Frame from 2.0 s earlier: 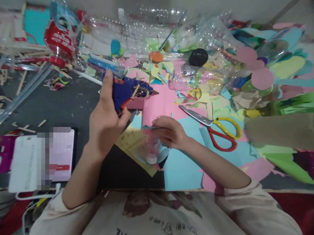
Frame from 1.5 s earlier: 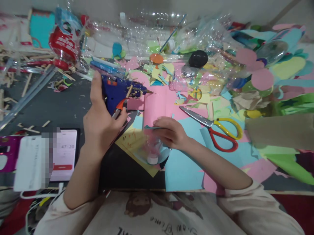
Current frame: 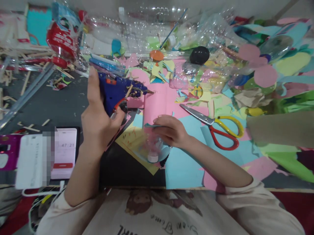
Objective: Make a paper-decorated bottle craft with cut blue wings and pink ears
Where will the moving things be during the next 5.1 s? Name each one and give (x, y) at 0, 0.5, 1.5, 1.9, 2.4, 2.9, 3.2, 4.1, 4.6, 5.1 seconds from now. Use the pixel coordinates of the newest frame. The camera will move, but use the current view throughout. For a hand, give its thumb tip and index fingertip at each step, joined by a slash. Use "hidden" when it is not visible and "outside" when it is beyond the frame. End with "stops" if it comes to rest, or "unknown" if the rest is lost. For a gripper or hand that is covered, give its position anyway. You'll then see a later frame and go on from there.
blue hot glue gun: (117, 90) (127, 92) (74, 95) (91, 102) (86, 107) stops
plastic bottle wrapped in pink paper: (155, 113) (155, 113) (155, 113) (155, 113) (156, 118) (155, 119) (155, 119) (157, 123) stops
light blue paper wing cutout: (155, 126) (154, 126) (155, 125) (155, 125) (166, 122) (179, 130) (189, 127) (170, 84) (169, 87) (167, 87)
black pen: hidden hidden hidden hidden (165, 161) (174, 152) (184, 148) (188, 144) stops
left hand: (119, 110)/(94, 64) (123, 111)/(108, 71) (93, 106)/(49, 76) (109, 104)/(93, 88) (153, 119)/(147, 96) (153, 123)/(155, 105) (154, 125)/(154, 104) (161, 136)/(161, 113) (163, 138)/(163, 112) (163, 139)/(163, 111)
right hand: (158, 135)/(149, 132) (158, 135)/(149, 133) (158, 132)/(150, 132) (159, 133)/(151, 134) (173, 130)/(165, 130) (177, 139)/(174, 133) (188, 133)/(183, 129) (165, 85)/(163, 90) (163, 90)/(162, 93) (161, 91)/(162, 94)

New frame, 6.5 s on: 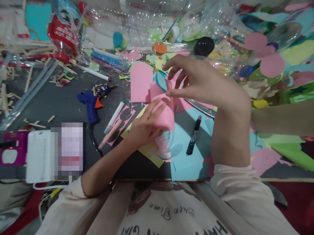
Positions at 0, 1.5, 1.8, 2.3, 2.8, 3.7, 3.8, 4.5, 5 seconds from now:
light blue paper wing cutout: (161, 82) (170, 80) (173, 74) (168, 79) (168, 80) (172, 81) (172, 80) stops
right hand: (168, 94)/(163, 79) (164, 92)/(169, 87) (166, 89)/(170, 83) (164, 91)/(166, 86) (161, 92)/(166, 86) (182, 87)/(172, 78) (183, 85)/(170, 78) (172, 80)/(173, 80) (170, 83)/(175, 88)

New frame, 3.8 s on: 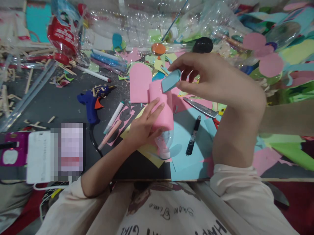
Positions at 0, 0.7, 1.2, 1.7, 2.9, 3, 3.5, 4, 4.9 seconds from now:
light blue paper wing cutout: (171, 81) (169, 81) (169, 80) (163, 84) (157, 88) (157, 89) (162, 86) (157, 87) (159, 87)
right hand: (182, 85)/(169, 78) (170, 81)/(172, 81) (169, 83)/(173, 89) (168, 86)/(163, 96) (164, 90)/(159, 96) (164, 89)/(159, 98) (178, 87)/(163, 77) (160, 93)/(156, 78) (163, 89)/(169, 94)

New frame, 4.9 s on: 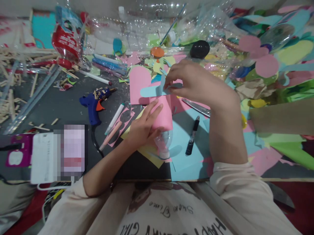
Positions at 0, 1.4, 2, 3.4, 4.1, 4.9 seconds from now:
left hand: (165, 131)/(164, 105) (161, 108)/(155, 84) (162, 118)/(161, 90) (161, 114)/(156, 93) (163, 116)/(160, 90) (162, 116)/(159, 89)
right hand: (162, 91)/(167, 95) (164, 106)/(159, 92) (163, 106)/(158, 93) (165, 107)/(160, 92) (164, 107)/(160, 91) (164, 107)/(158, 93)

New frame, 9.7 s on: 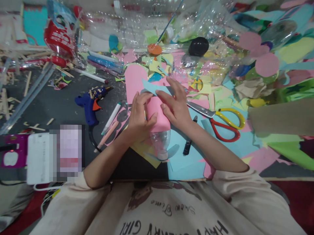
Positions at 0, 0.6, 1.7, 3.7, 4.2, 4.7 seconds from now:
plastic bottle wrapped in pink paper: (158, 116) (159, 116) (160, 116) (166, 113) (169, 111) (169, 111)
light blue paper wing cutout: (157, 88) (161, 87) (160, 87) (165, 81) (188, 81) (178, 78)
left hand: (157, 114)/(153, 94) (158, 114)/(159, 90) (158, 114)/(157, 92) (156, 114)/(154, 92) (141, 107)/(148, 98) (154, 108)/(152, 107)
right hand: (161, 105)/(153, 93) (160, 106)/(157, 95) (160, 105)/(156, 93) (167, 98)/(169, 83) (184, 99)/(182, 91) (175, 107)/(180, 94)

